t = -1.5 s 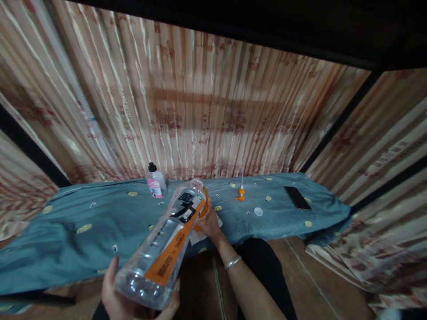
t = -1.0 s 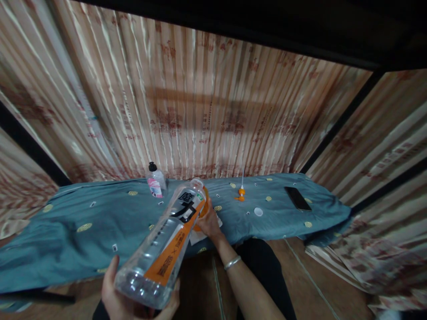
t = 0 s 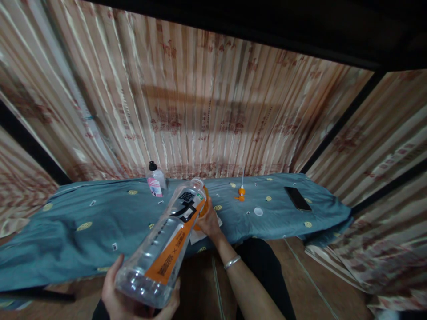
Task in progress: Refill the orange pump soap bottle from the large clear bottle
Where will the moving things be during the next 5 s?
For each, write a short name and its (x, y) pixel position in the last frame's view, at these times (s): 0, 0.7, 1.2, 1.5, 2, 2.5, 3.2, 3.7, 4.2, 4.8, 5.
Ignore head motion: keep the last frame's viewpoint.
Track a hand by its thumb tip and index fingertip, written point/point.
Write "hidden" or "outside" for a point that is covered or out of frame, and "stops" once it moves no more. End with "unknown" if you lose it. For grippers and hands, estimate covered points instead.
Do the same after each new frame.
left hand: (178, 271)/(117, 252) (174, 272)/(119, 253) (173, 280)/(123, 258) (170, 276)/(120, 260) (174, 277)/(123, 261) (179, 272)/(121, 257) (179, 270)/(124, 256) (180, 270)/(125, 255) (181, 274)/(124, 258) (176, 274)/(121, 260) (177, 275)/(122, 260)
right hand: (189, 215)/(198, 195) (188, 215)/(198, 197) (189, 214)/(198, 196) (188, 215)/(198, 196) (188, 216)/(198, 196) (188, 216)/(198, 195) (187, 217)/(204, 189) (188, 208)/(201, 179) (188, 206)/(197, 183) stops

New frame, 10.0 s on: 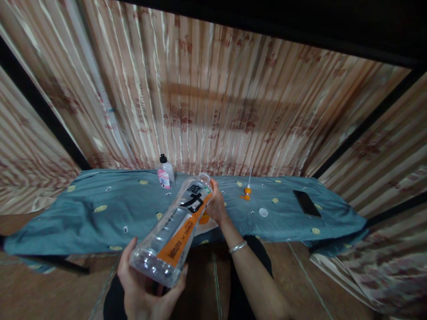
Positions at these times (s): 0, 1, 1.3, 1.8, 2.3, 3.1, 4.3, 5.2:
left hand: (187, 257)/(132, 236) (186, 260)/(137, 237) (186, 259)/(138, 239) (186, 258)/(137, 238) (184, 259)/(137, 242) stops

